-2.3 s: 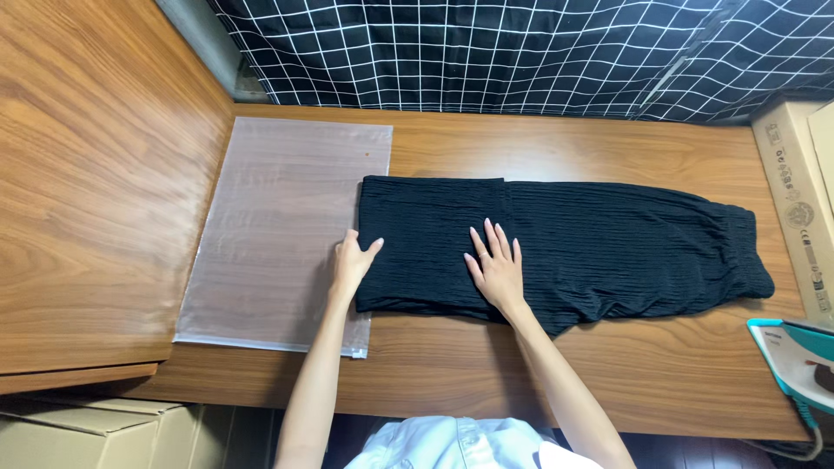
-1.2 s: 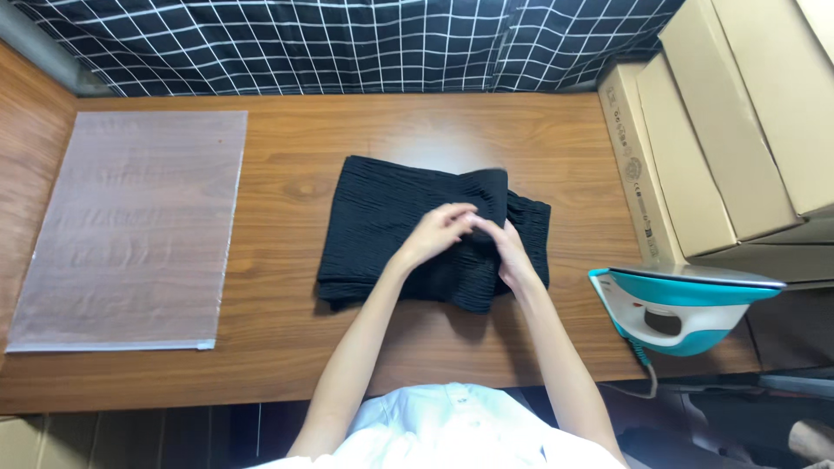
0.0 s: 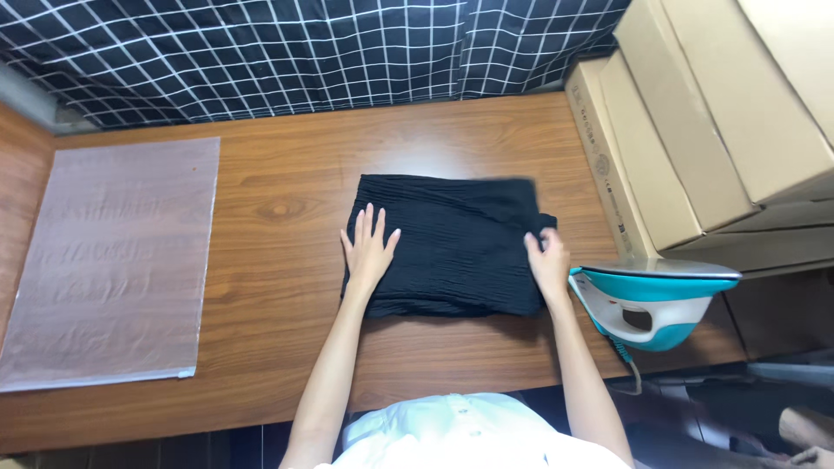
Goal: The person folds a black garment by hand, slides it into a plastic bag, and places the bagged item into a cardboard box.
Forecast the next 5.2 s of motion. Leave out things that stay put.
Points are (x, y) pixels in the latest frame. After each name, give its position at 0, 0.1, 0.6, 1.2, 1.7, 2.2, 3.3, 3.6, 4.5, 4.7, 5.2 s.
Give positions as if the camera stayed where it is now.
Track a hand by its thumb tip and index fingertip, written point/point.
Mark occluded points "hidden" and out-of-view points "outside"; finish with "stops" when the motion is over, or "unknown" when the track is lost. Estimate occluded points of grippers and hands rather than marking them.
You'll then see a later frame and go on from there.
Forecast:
black pleated trousers: (447, 246) (449, 247) (428, 249) (430, 253) (432, 251) (427, 252) (433, 246) stops
clear plastic zip bag: (113, 258) (113, 258) (113, 258) (113, 258) (113, 258) (113, 258) (113, 258) (113, 258) (149, 273) (150, 273) (191, 280)
left hand: (398, 231)/(384, 212) (393, 231)/(380, 213) (345, 203)/(335, 209) (374, 190)/(370, 190) (397, 193)/(390, 189) (395, 205)/(384, 195) (384, 226)/(369, 204) (384, 239)/(374, 217) (226, 258)/(233, 262) (225, 228)/(225, 233) (304, 220)/(311, 201)
right hand: (529, 235)/(539, 234) (530, 238)/(532, 240) (526, 230)/(524, 232) (520, 209)/(527, 214) (503, 193)/(512, 179) (497, 197)/(504, 196) (443, 241)/(448, 213) (410, 255)/(412, 228) (235, 283)/(243, 266) (269, 267)/(292, 246) (320, 254)/(318, 227)

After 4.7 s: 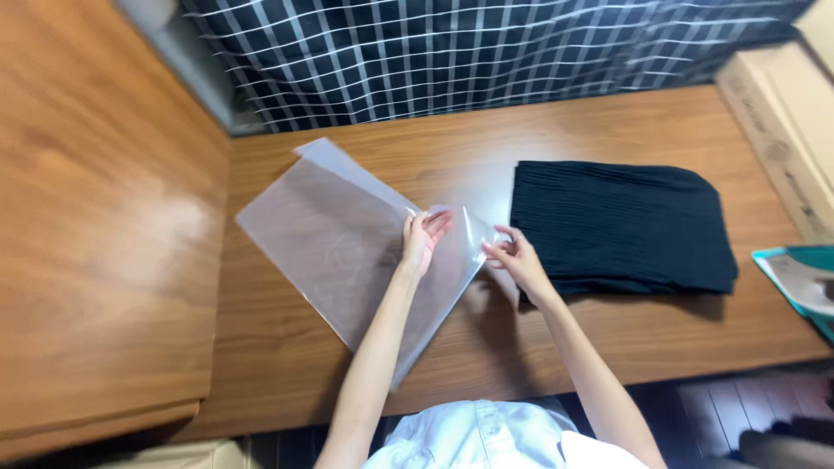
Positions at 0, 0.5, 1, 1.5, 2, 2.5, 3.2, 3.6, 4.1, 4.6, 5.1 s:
black pleated trousers: (620, 229) (620, 229) (620, 229) (620, 229) (620, 229) (620, 229) (620, 229) (631, 218) (632, 210) (622, 211) (610, 205)
clear plastic zip bag: (369, 254) (445, 252) (506, 272) (467, 278) (471, 303) (431, 277) (423, 281) (431, 278) (421, 278) (425, 261) (444, 267)
left hand: (427, 212)/(428, 218) (549, 197)/(544, 180) (611, 195)/(603, 201) (533, 169)/(534, 174) (433, 170)/(435, 172) (532, 216)/(503, 209) (509, 246)/(507, 247) (514, 253)/(514, 252) (512, 259)/(493, 236) (509, 245)/(503, 223) (526, 230)/(523, 222)
right hand: (486, 246)/(496, 228) (546, 231)/(548, 205) (610, 196)/(601, 205) (555, 196)/(558, 208) (615, 253)/(615, 264) (526, 245)/(524, 243) (569, 242)/(577, 215) (589, 303)/(572, 261) (590, 248)/(579, 225) (574, 251)/(560, 218) (548, 259)/(531, 230)

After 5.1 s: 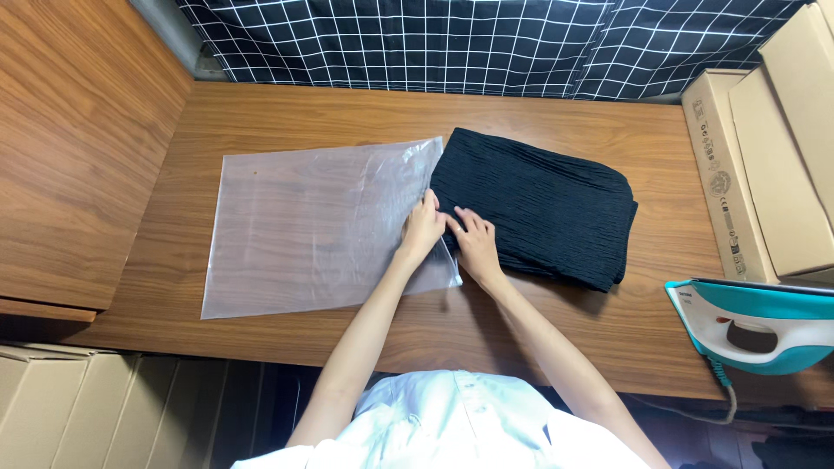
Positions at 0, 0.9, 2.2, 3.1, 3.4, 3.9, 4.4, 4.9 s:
black pleated trousers: (532, 208) (524, 215) (530, 216) (498, 220) (466, 222) (419, 252) (365, 288) (359, 280)
clear plastic zip bag: (328, 229) (330, 228) (364, 193) (348, 172) (334, 175) (314, 178) (295, 197) (284, 195)
left hand: (437, 215)/(436, 208) (440, 178)/(435, 171) (469, 210)/(466, 201) (450, 198)/(444, 195) (351, 228)/(317, 231) (381, 235)/(367, 244) (362, 278)/(377, 288) (379, 254)/(372, 261)
right hand: (462, 252)/(447, 218) (481, 167)/(493, 147) (520, 222)/(533, 192) (484, 222)/(504, 196) (462, 217)/(485, 195) (432, 268)/(435, 236) (401, 279)/(411, 249) (389, 265)/(394, 246)

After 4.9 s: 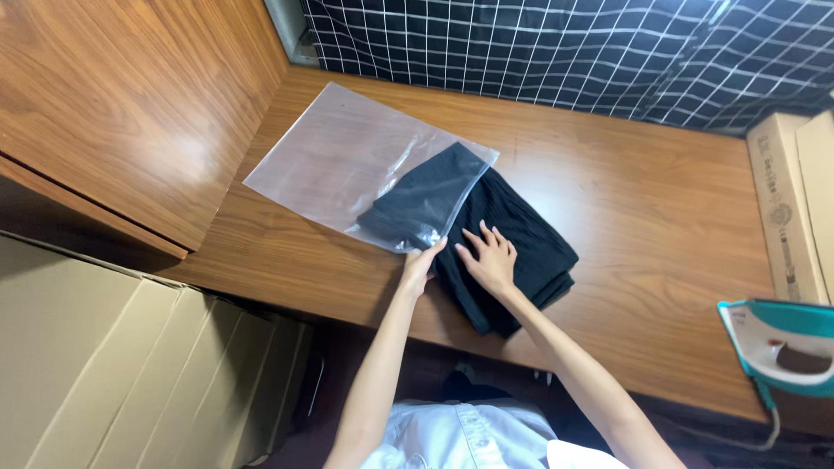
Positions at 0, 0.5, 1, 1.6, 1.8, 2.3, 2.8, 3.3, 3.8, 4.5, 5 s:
black pleated trousers: (472, 234) (494, 220) (494, 220) (494, 220) (494, 220) (458, 252) (425, 248) (435, 246) (430, 240) (425, 237) (410, 219)
clear plastic zip bag: (373, 171) (371, 162) (403, 160) (485, 165) (483, 162) (479, 170) (449, 169) (451, 174) (443, 168) (450, 164) (423, 170)
left hand: (452, 235)/(438, 244) (415, 229)/(407, 239) (414, 218)/(396, 234) (451, 203)/(438, 209) (440, 196)/(430, 206) (426, 235)/(428, 243) (440, 253)/(432, 221) (444, 250)/(455, 243) (439, 246)/(441, 225) (393, 234)/(392, 227) (383, 256)/(383, 247)
right hand: (458, 247)/(463, 231) (481, 161)/(487, 163) (510, 184)/(512, 189) (550, 257)/(551, 263) (559, 256)/(562, 252) (495, 266)/(504, 267) (485, 256)/(501, 256) (483, 253)/(500, 253) (485, 253)/(511, 251) (444, 312)/(431, 276) (449, 277)/(435, 248)

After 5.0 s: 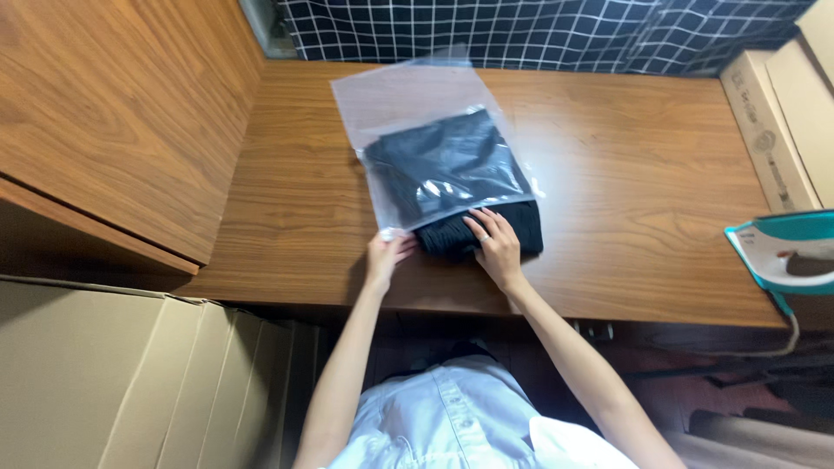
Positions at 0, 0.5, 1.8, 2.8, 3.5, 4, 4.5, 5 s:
black pleated trousers: (453, 184) (444, 190) (413, 170) (381, 124) (372, 133) (372, 133) (372, 133) (380, 142)
clear plastic zip bag: (434, 143) (421, 134) (401, 150) (387, 145) (390, 147) (389, 150) (388, 162) (389, 165)
left hand: (407, 237)/(404, 228) (392, 206)/(408, 203) (383, 239)/(400, 244) (333, 238)/(344, 248) (355, 252)/(358, 263) (356, 252)/(361, 265) (335, 265)/(340, 280) (352, 230)/(348, 233)
right hand: (479, 245)/(465, 217) (467, 258)/(445, 236) (442, 230)/(420, 208) (405, 191)/(390, 162) (361, 256)/(361, 262) (382, 242)/(379, 249) (501, 206)/(499, 211) (479, 185)/(486, 193)

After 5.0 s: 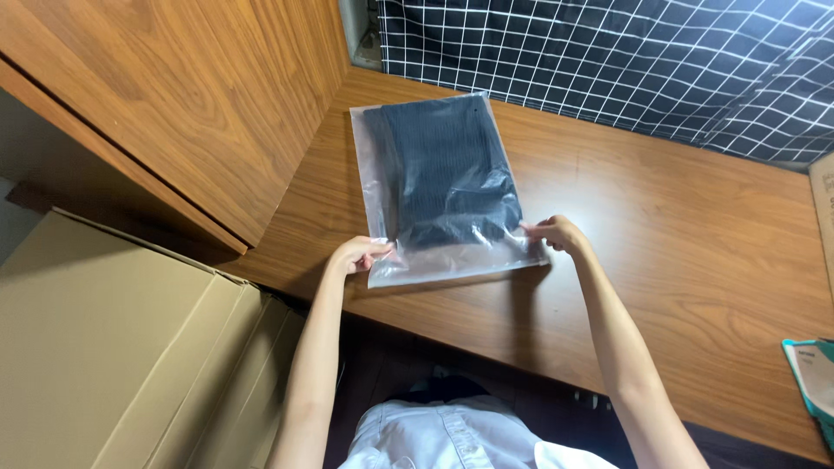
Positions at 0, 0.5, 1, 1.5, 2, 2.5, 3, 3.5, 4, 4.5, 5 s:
clear plastic zip bag: (442, 190) (442, 170) (443, 184) (442, 191) (439, 188) (439, 188) (439, 188) hidden hidden hidden hidden
flat brown cardboard box: hidden hidden hidden hidden hidden hidden outside outside outside (65, 373) (43, 397)
left hand: (394, 247)/(389, 247) (387, 217)/(388, 222) (372, 251)/(353, 256) (384, 253)/(383, 251) (372, 242)/(368, 238) (257, 376)/(262, 371) outside outside (39, 401)/(52, 401) (125, 394)/(133, 397) (110, 402)/(115, 403)
right hand: (527, 229)/(532, 238) (533, 217)/(536, 220) (545, 236)/(561, 228) (533, 235)/(539, 219) (519, 214)/(517, 208) (366, 342)/(362, 341) outside outside outside (42, 419)/(47, 416) (21, 446)/(25, 444)

